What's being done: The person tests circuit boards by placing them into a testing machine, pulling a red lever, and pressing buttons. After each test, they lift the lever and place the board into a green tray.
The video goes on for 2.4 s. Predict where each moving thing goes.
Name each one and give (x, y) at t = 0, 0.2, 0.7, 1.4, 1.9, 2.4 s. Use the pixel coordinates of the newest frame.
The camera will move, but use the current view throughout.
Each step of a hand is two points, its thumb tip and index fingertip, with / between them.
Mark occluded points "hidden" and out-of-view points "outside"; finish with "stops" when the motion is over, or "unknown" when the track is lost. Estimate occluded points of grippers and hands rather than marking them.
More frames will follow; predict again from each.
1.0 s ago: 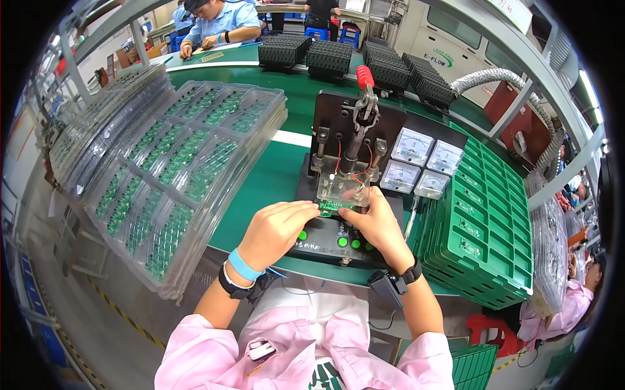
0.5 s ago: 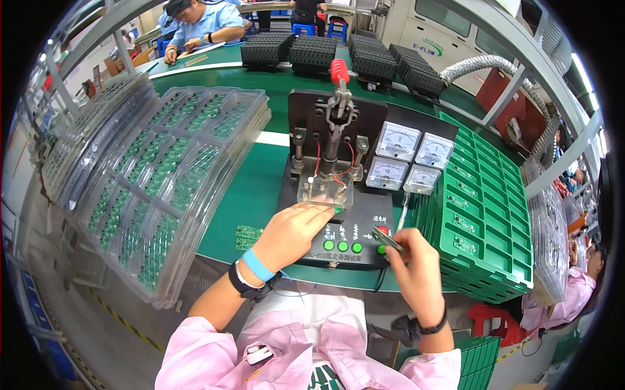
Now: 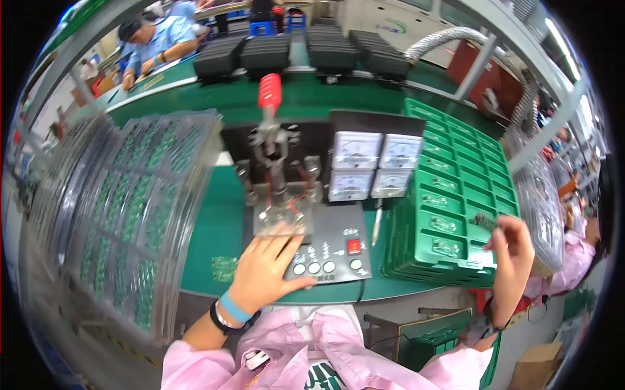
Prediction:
small green circuit board: (484, 222) (509, 149) (490, 147) hidden hidden hidden
small green circuit board: (281, 223) (282, 221) (315, 187) hidden hidden hidden
red-handled clamp lever: (270, 94) (270, 94) (270, 94) (416, 221) hidden hidden
left hand: (311, 280)/(300, 236) (321, 275)/(305, 229) (293, 204)/(271, 147) (405, 262)/(398, 243) (451, 267)/(482, 209) (286, 333)/(286, 297)
right hand: (494, 230)/(497, 218) (516, 158)/(518, 152) (495, 145)/(495, 142) (521, 246)/(521, 232) (476, 336)/(477, 321) (314, 388)/(299, 378)

